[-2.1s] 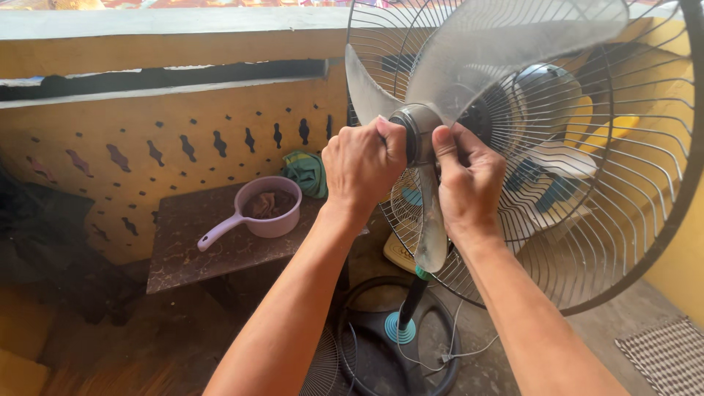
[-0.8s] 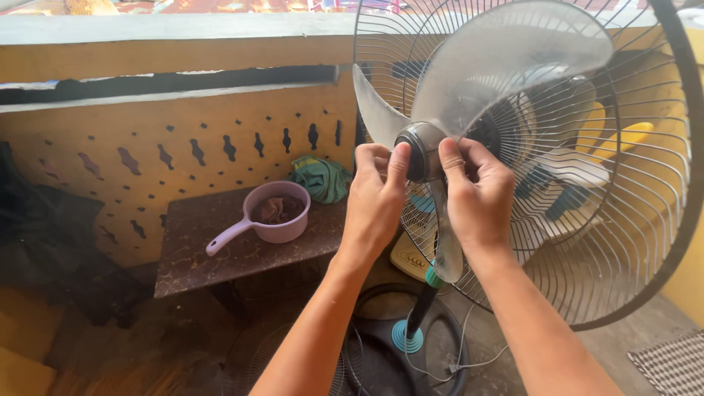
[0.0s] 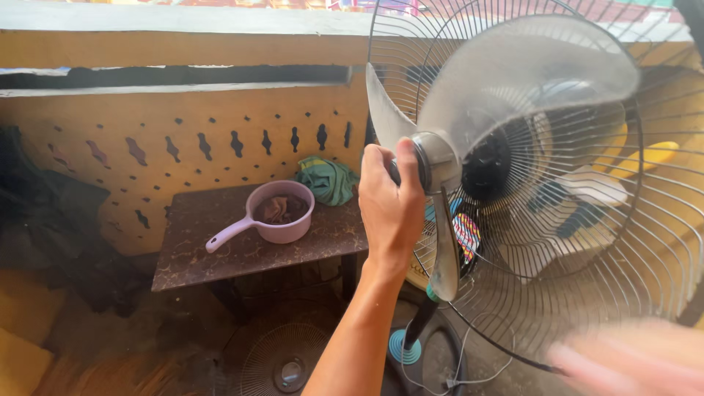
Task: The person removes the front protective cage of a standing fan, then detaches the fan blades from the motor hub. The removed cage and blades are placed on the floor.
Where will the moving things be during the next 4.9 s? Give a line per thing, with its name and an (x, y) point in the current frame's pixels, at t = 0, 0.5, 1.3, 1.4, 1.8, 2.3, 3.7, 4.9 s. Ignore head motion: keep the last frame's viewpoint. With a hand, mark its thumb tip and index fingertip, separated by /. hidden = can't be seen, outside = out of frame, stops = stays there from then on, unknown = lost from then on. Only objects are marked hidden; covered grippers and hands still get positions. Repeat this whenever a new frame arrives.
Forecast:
translucent three-blade fan propeller: (438, 160) (436, 166) (449, 155) (458, 161) (508, 164) (532, 184) (549, 168) (572, 187)
black blade cap nut: (400, 167) (404, 180) (435, 175) (435, 175) (435, 175) (548, 203) (571, 178) (596, 197)
black standing fan with rear cage: (489, 163) (493, 148) (451, 101) (454, 104) (487, 119) (502, 146) (513, 136) (514, 166)
left hand: (406, 144)/(399, 169) (411, 148)/(403, 154) (386, 180)/(395, 194) (372, 185)/(386, 206) (300, 175)/(282, 161) (351, 178)/(321, 146) (481, 178)/(435, 166) (544, 282)/(492, 297)
right hand: (476, 331)/(535, 256) (458, 158)/(455, 186) (493, 154)/(477, 182) (504, 156)/(489, 181) (600, 179)/(600, 166) (539, 202)/(572, 200) (601, 161)/(564, 198) (637, 176)/(583, 202)

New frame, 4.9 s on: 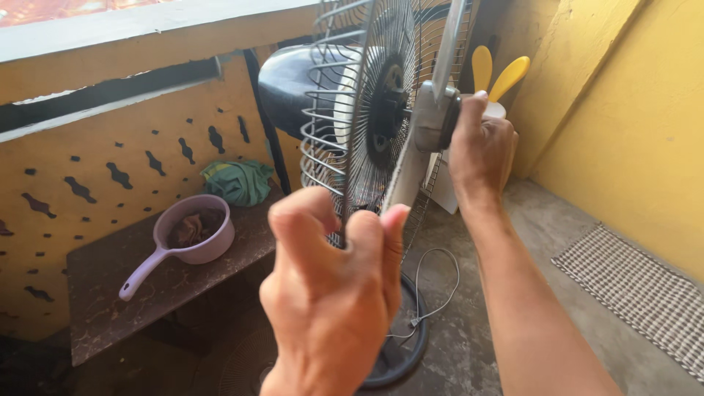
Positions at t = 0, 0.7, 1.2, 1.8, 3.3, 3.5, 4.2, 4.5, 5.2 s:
translucent three-blade fan propeller: (429, 116) (434, 129) (437, 113) (430, 115) (450, 102) (450, 103) (447, 105) (436, 96) (441, 125)
black blade cap nut: (452, 119) (461, 137) (460, 117) (451, 119) (471, 110) (466, 114) (476, 111) (458, 102) (461, 142)
black standing fan with rear cage: (374, 110) (380, 120) (372, 107) (368, 106) (383, 97) (382, 99) (388, 99) (374, 95) (388, 108)
left hand: (400, 208)/(362, 238) (394, 212)/(357, 243) (426, 209)/(392, 232) (398, 203)/(368, 236) (461, 105)/(435, 111) (448, 104)/(431, 111) (453, 94)/(435, 108) (441, 97)/(425, 104) (438, 121)/(421, 130)
right hand: (481, 90)/(453, 127) (466, 118)/(471, 127) (490, 87)/(468, 128) (474, 85)/(467, 129) (497, 86)/(481, 120) (487, 102)/(467, 135) (475, 105)/(487, 121) (472, 93)/(467, 133) (448, 158)/(468, 148)

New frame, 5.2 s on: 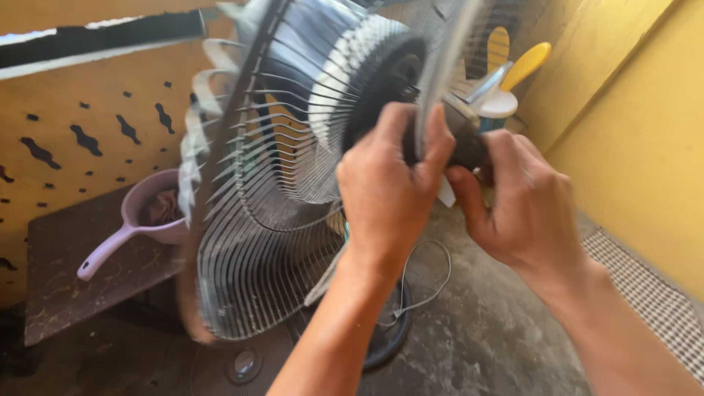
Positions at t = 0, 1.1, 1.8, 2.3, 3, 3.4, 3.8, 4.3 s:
translucent three-blade fan propeller: (447, 121) (425, 137) (413, 146) (416, 152) (412, 156) (414, 157) (413, 158) (410, 148)
black blade cap nut: (470, 148) (434, 170) (427, 180) (424, 191) (419, 191) (422, 193) (419, 193) (416, 185)
black standing fan with rear cage: (380, 93) (384, 92) (390, 77) (402, 79) (405, 85) (405, 85) (405, 85) (396, 74)
left hand: (443, 117)/(420, 126) (409, 129)/(403, 142) (396, 138)/(398, 142) (393, 148)/(396, 149) (390, 149)/(394, 150) (390, 150)/(391, 156) (389, 150)/(393, 154) (393, 134)/(396, 138)
right hand: (451, 164)/(479, 153) (443, 169)/(436, 190) (417, 197)/(435, 218) (415, 205)/(437, 209) (438, 196)/(411, 223) (432, 200)/(414, 224) (415, 214)/(419, 225) (397, 204)/(428, 215)

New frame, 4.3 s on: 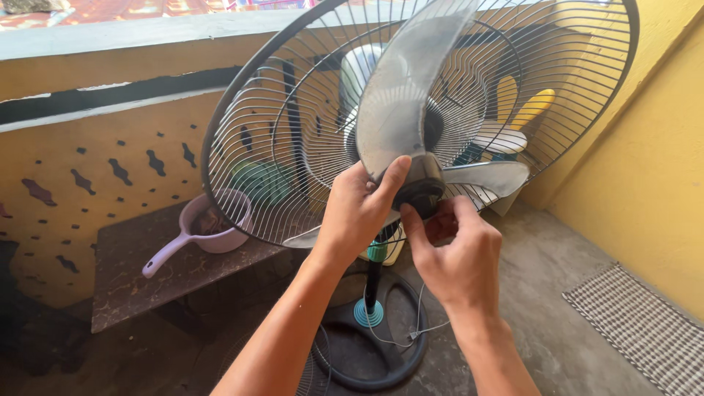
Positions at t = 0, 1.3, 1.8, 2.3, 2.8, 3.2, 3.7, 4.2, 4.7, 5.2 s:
translucent three-blade fan propeller: (417, 173) (409, 158) (410, 159) (409, 166) (412, 165) (408, 166) (416, 170) (412, 170) stops
black blade cap nut: (421, 198) (418, 183) (418, 184) (418, 192) (418, 190) (414, 197) stops
left hand: (405, 162)/(406, 166) (391, 154)/(395, 155) (390, 158)/(396, 161) (389, 160)/(396, 165) (390, 163)/(397, 168) (387, 162)/(396, 164) (394, 164)/(401, 167) (389, 165)/(400, 167) stops
right hand: (408, 210)/(430, 221) (440, 184)/(405, 199) (440, 185)/(405, 205) (439, 195)/(429, 201) (426, 195)/(427, 198) (386, 209)/(431, 178) (393, 206)/(447, 177) (449, 193)/(422, 202) (417, 189)/(446, 187) (419, 199)/(444, 187)

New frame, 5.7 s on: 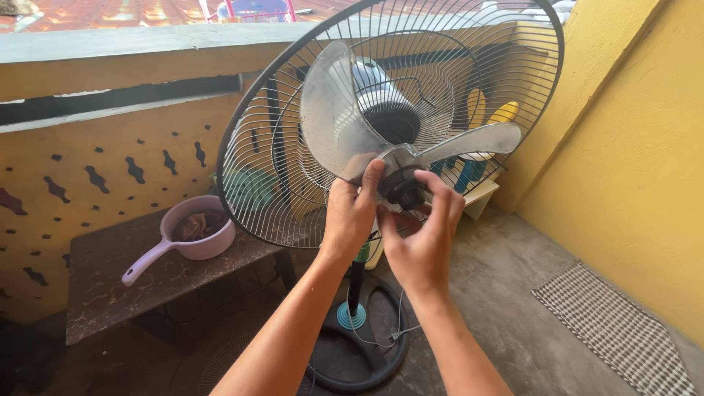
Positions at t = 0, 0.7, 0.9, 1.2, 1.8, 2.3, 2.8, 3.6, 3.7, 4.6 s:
translucent three-blade fan propeller: (398, 164) (399, 173) (400, 173) (406, 173) (409, 184) (417, 198) (404, 276) (353, 311) (348, 321) (293, 323)
black blade cap nut: (406, 191) (428, 227) (429, 199) (434, 200) (445, 204) (460, 221) (447, 297) (390, 326) (384, 335) (316, 323)
left hand: (377, 162)/(386, 164) (377, 163)/(388, 164) (377, 165)/(390, 166) (381, 167)/(391, 169) (382, 180)/(390, 175) (389, 196)/(399, 190) (386, 300)/(387, 275) (335, 323)/(341, 303) (333, 331)/(339, 310) (282, 341)/(283, 321)
right hand: (383, 199)/(424, 173) (437, 204)/(425, 198) (403, 188)/(418, 174) (402, 190)/(422, 176) (406, 204)/(426, 185) (418, 220)/(439, 200) (410, 296)/(427, 268) (369, 322)/(376, 304) (364, 329)/(371, 310) (310, 331)/(314, 312)

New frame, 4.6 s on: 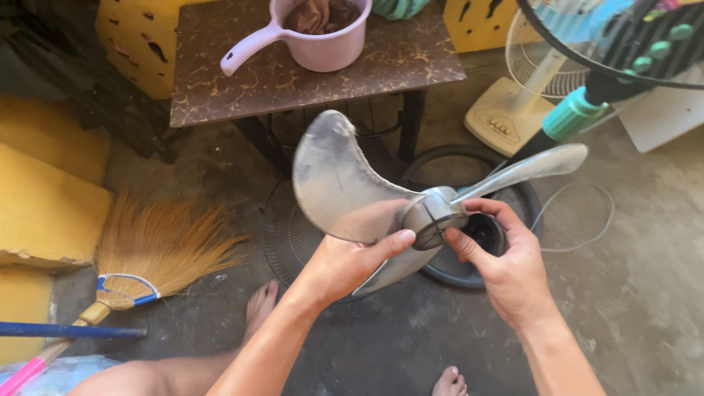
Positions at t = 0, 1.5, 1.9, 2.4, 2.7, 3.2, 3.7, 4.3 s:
translucent three-blade fan propeller: (432, 217) (344, 224) (336, 224) (326, 215) (413, 316) stops
black blade cap nut: (483, 235) (373, 244) (357, 239) (349, 231) hidden hidden hidden hidden
black standing fan with rear cage: (627, 61) (627, 61) (627, 61) (627, 61) (627, 61) (627, 61) (627, 61) outside
left hand: (410, 237)/(414, 207) (342, 252)/(347, 235) (338, 253)/(345, 237) (341, 245)/(340, 218) (363, 186)/(356, 151) outside unknown
right hand: (450, 235)/(461, 209) (384, 240)/(374, 234) (369, 245)/(368, 241) (383, 235)/(382, 226) (418, 175)/(416, 159) outside unknown

